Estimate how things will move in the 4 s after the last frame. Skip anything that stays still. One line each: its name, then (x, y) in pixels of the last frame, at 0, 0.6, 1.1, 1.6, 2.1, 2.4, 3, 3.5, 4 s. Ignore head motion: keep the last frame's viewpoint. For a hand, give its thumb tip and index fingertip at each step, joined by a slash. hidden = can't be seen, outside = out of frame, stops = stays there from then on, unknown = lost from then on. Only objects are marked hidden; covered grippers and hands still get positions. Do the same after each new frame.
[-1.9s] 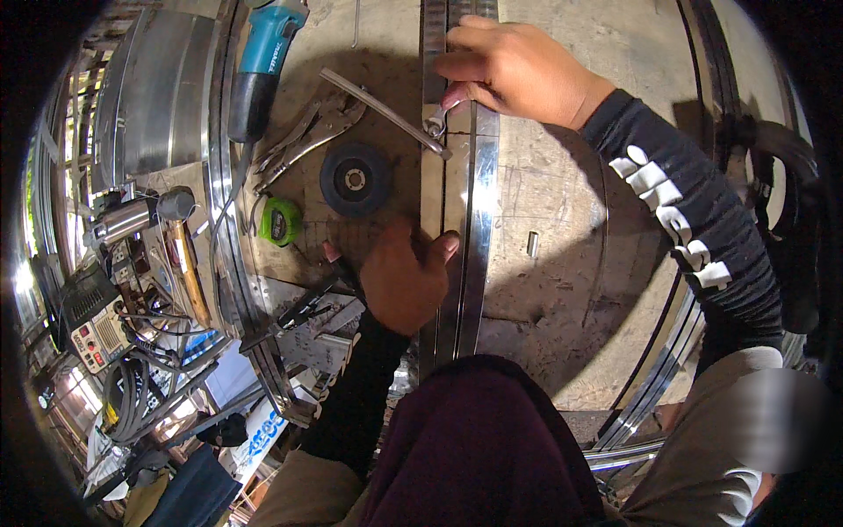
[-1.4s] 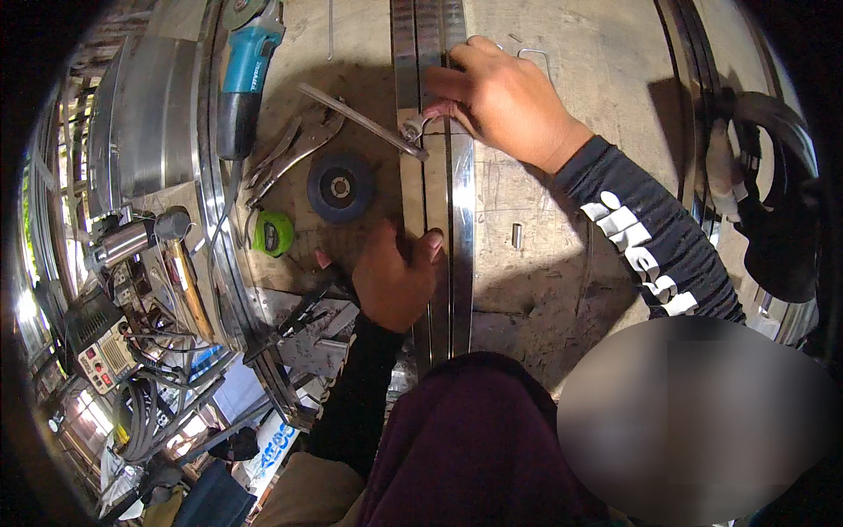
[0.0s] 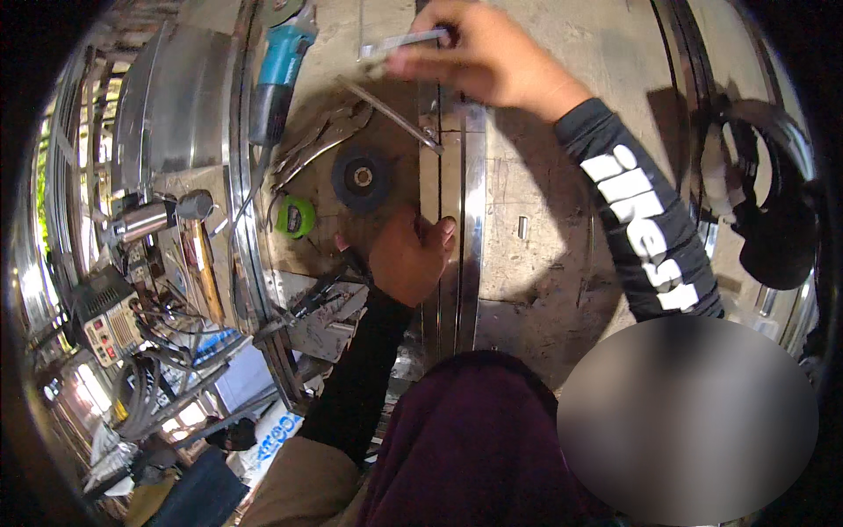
small silver open-end wrench: (402, 41) (381, 89) (584, 306) (560, 332) (559, 333) (561, 335) (497, 134) (447, 118) (442, 115)
bent steel rod lever handle: (391, 113) (391, 113) (399, 111) (413, 113) (409, 111) (411, 114) (401, 115) (392, 124) (393, 122)
left hand: (449, 224)/(426, 231) (474, 210)/(446, 205) (401, 119)/(391, 87) (401, 110)/(384, 97) (404, 120)/(387, 101) (411, 118)/(390, 102) (388, 116)/(375, 109) (379, 128)/(371, 117) (386, 138)/(372, 117)
right hand: (405, 65)/(428, 48) (393, 85)/(400, 71) (592, 304)/(591, 296) (574, 326)/(576, 320) (573, 327)/(576, 321) (573, 329)/(579, 322) (516, 143)/(514, 133) (460, 109)/(460, 101) (455, 105)/(462, 99)

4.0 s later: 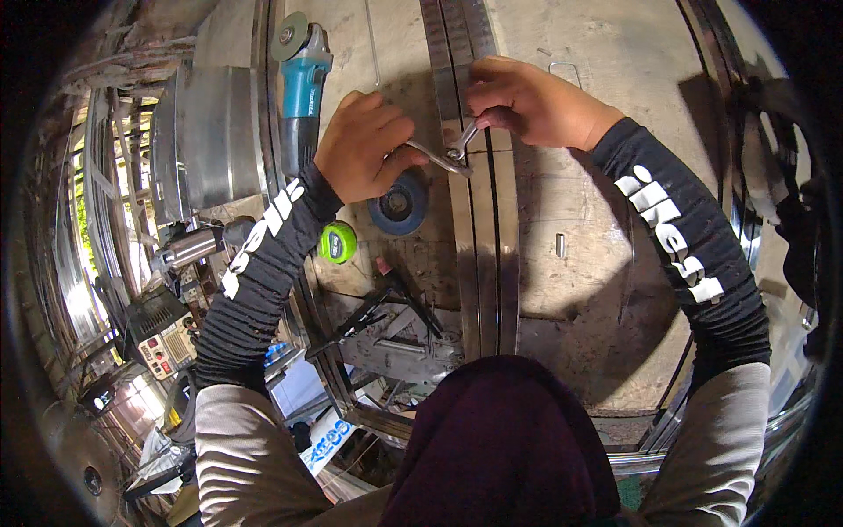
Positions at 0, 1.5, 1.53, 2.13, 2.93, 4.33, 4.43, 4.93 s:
small silver open-end wrench: (469, 133) (465, 130) (467, 129) (469, 122) (472, 120) (458, 121) (459, 123) (548, 47)
bent steel rod lever handle: (419, 146) (415, 152) (414, 152) (416, 151) (420, 155) (427, 169) (430, 173) (442, 154)
left hand: (416, 162)/(398, 142) (413, 164)/(394, 146) (411, 164)/(394, 146) (420, 168)/(399, 146) (433, 178)/(399, 152) (452, 173)/(411, 179) (453, 173)/(415, 183) (444, 155)/(423, 158)
right hand: (481, 121)/(487, 114) (472, 108)/(465, 92) (476, 108)/(468, 92) (462, 103)/(473, 87) (452, 92)/(468, 78) (421, 112)/(423, 93) (419, 113)/(416, 94) (520, 2)/(552, 16)

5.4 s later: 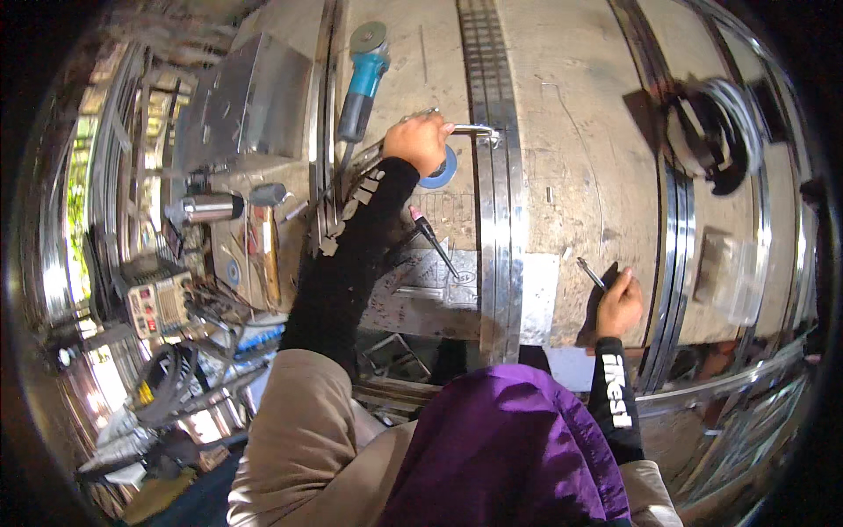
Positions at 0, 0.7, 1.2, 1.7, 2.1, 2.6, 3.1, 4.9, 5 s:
small silver open-end wrench: (595, 277) (589, 276) (585, 276) (587, 273) (585, 276) (587, 276) (585, 276) (591, 296) (591, 296)
left hand: (450, 126)/(437, 130) (461, 109)/(440, 118) (384, 85)/(394, 86) (421, 129)/(443, 124) (412, 128)/(436, 113) (412, 123)/(432, 118) (411, 128)/(431, 114) (407, 356)/(402, 350) (406, 355)/(401, 349)
right hand: (626, 270)/(618, 282) (612, 263)/(608, 275) (613, 267)/(612, 277) (620, 265)/(618, 279) (615, 266)/(614, 279) (613, 264)/(611, 277) (613, 265)/(612, 277) (606, 306)/(611, 302) (594, 337)/(601, 332)

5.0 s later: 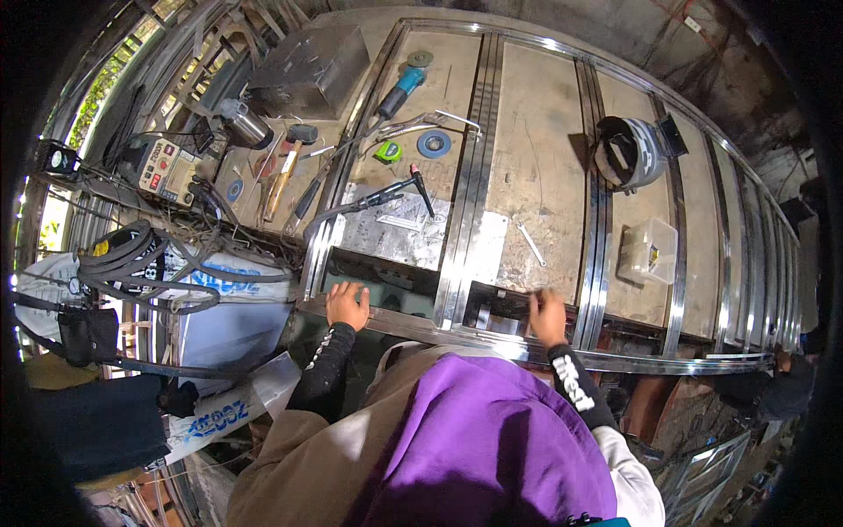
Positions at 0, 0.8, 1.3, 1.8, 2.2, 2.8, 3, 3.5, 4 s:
right hand: (533, 297)/(538, 296) (518, 325)/(525, 327) stops

